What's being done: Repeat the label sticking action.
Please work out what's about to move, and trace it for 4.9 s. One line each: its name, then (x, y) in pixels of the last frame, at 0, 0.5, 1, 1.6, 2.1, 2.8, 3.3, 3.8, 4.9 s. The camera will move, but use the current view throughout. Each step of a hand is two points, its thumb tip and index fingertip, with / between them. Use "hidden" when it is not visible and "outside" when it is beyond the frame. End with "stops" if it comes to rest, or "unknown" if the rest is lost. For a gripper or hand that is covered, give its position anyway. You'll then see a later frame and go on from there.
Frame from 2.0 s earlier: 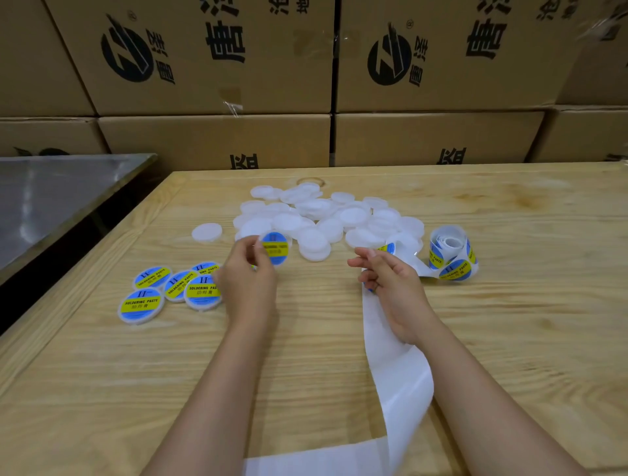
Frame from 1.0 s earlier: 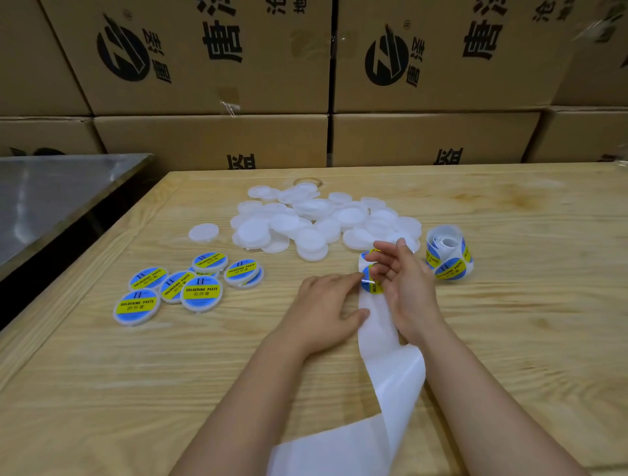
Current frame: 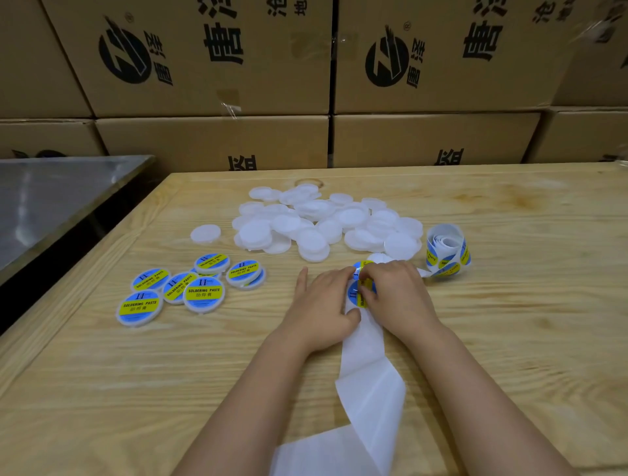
white plastic disc: (312, 242) (312, 242) (312, 242) (312, 259) (329, 260) (345, 267) (345, 269) (344, 270) (353, 272)
white plastic disc: (314, 253) (314, 253) (319, 261) (324, 270) hidden hidden hidden hidden hidden
round blue-yellow sticker: (359, 290) (360, 278) (359, 243) (360, 246) (359, 256) (347, 265) (346, 267) (345, 268) (354, 271)
left hand: (355, 306)/(355, 263) (359, 307)/(349, 255) (336, 276)/(327, 249) (314, 274)/(312, 262) (314, 252)/(315, 255) (329, 261)/(336, 263) (329, 262)/(337, 265) (331, 264)/(338, 267) (338, 271)/(337, 273)
right hand: (362, 281)/(361, 273) (372, 268)/(373, 267) (374, 253)/(372, 247) (376, 255)/(374, 249) (373, 247)/(370, 252) (361, 253)/(355, 259) (359, 254)/(354, 262) (355, 258)/(359, 265) (335, 263)/(361, 266)

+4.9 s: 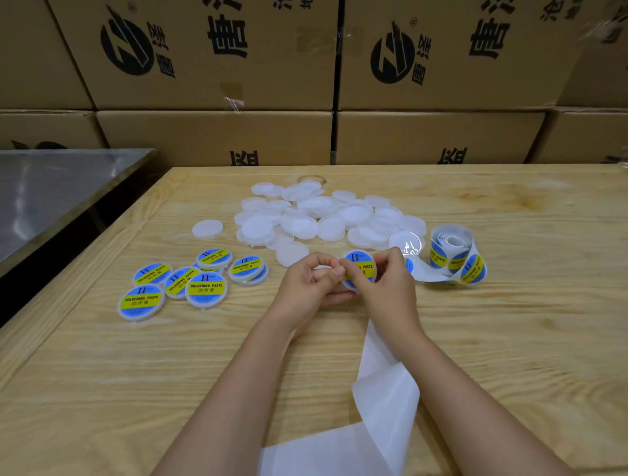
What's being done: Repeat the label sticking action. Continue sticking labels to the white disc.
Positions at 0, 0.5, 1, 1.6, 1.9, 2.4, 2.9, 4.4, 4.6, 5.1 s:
white plastic disc: (357, 270) (340, 265) (231, 238) (214, 260) stops
white plastic disc: hidden hidden (329, 266) (329, 266) (329, 266) (329, 266) (329, 266) (337, 266) (347, 266) (336, 262)
round blue-yellow sticker: (358, 269) (341, 264) (231, 238) (214, 259) stops
round blue-yellow sticker: (408, 265) (408, 265) (393, 268) (377, 271) (377, 277) (378, 278) (375, 281) (359, 223) (372, 220) (361, 236)
left hand: (342, 268)/(341, 270) (324, 255)/(336, 257) (209, 237)/(211, 233) (254, 248)/(260, 231) (361, 307)/(368, 297) (366, 315)/(373, 302) (365, 316)/(372, 303) (355, 282)/(331, 243) (342, 265)/(335, 247) (320, 260)/(330, 263)
right hand: (339, 260)/(365, 264) (347, 264)/(351, 262) (372, 262)/(376, 256) (381, 274)/(384, 262) (379, 275)/(383, 262) (390, 274)/(386, 264) (378, 248)/(392, 279) (352, 267)/(355, 233) (361, 263)/(367, 228) (363, 249)/(370, 242)

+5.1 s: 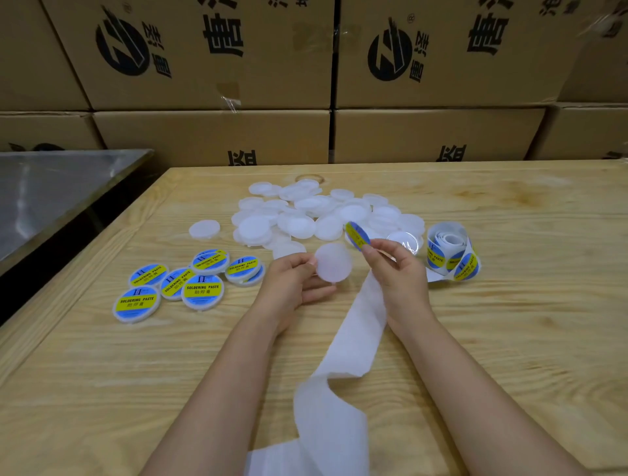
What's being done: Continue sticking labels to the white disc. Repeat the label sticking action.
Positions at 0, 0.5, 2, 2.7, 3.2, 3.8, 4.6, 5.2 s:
white plastic disc: (333, 262) (338, 270) (336, 273) (352, 276) (334, 264) (224, 248) (222, 262) (222, 262)
round blue-yellow sticker: (357, 236) (342, 267) (337, 271) (352, 275) (334, 263) (224, 248) (222, 261) (222, 261)
left hand: (317, 260)/(326, 263) (324, 262)/(334, 263) (321, 267)/(329, 269) (336, 269)/(344, 270) (316, 259)/(325, 257) (201, 242)/(211, 242) (357, 302)/(357, 278) (358, 304)/(363, 289)
right hand: (360, 248)/(366, 241) (352, 260)/(356, 269) (344, 265)/(348, 267) (355, 251)/(367, 269) (333, 270)/(342, 256) (357, 263)/(350, 250) (369, 257)/(360, 246) (392, 278)/(372, 255)

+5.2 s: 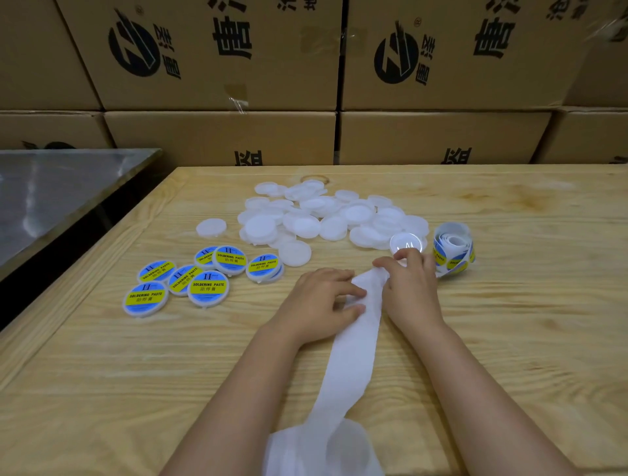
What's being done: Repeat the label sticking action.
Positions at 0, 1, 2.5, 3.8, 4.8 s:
white plastic disc: (294, 253) (294, 253) (294, 253) (303, 258) (340, 265)
round blue-yellow sticker: hidden (382, 240) (349, 251) (354, 230) (368, 224)
left hand: (361, 302)/(367, 288) (378, 314)/(377, 314) (336, 254)/(333, 253) (315, 274)/(317, 258) (318, 248)/(336, 257)
right hand: (396, 278)/(376, 255) (393, 274)/(377, 229) (378, 236)/(383, 224) (363, 244)/(360, 252) (355, 258)/(368, 240)

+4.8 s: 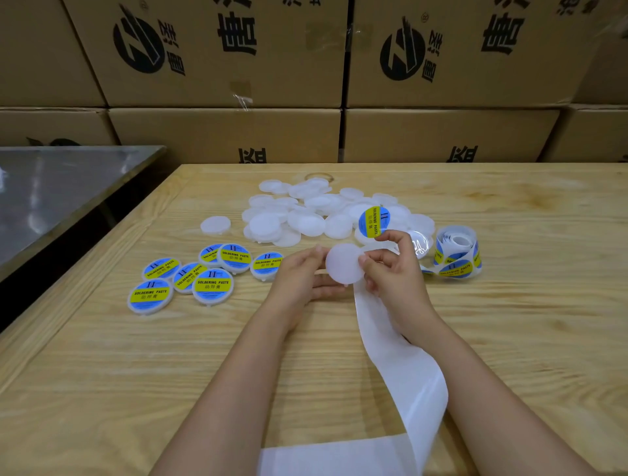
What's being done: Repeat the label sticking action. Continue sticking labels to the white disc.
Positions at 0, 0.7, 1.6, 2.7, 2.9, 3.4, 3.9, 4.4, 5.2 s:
white plastic disc: (345, 264) (347, 266) (350, 273) (353, 264) (347, 262) (314, 250) (239, 247) (246, 250) (246, 250)
round blue-yellow sticker: (374, 222) (351, 263) (350, 272) (354, 263) (347, 261) (314, 250) hidden hidden hidden
left hand: (323, 247)/(341, 255) (329, 256)/(341, 259) (335, 261)/(341, 267) (335, 261)/(341, 265) (328, 255)/(338, 257) (296, 240)/(303, 243) (238, 255)/(238, 241) (327, 286)/(341, 262) (325, 298)/(372, 289)
right hand: (361, 256)/(374, 238) (365, 251)/(364, 268) (359, 262)/(364, 277) (340, 265)/(359, 255) (346, 264)/(356, 255) (366, 256)/(372, 236) (369, 259)/(366, 253) (382, 269)/(362, 265) (464, 269)/(455, 238)

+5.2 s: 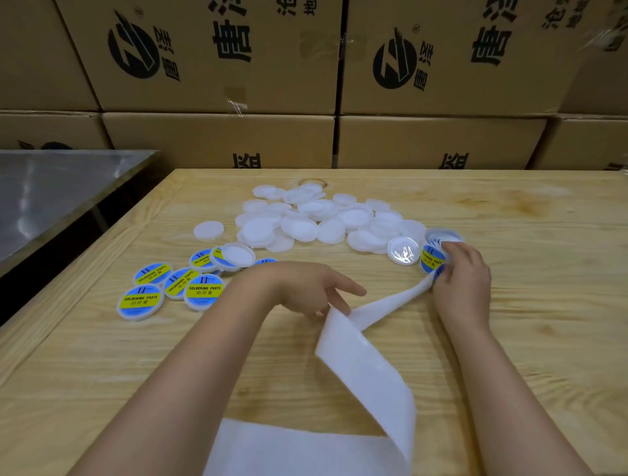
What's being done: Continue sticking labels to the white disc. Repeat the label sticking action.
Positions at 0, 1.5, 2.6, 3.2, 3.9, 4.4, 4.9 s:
label roll with trailing backing strip: (441, 250) hidden (432, 253) (421, 251) (421, 247) stops

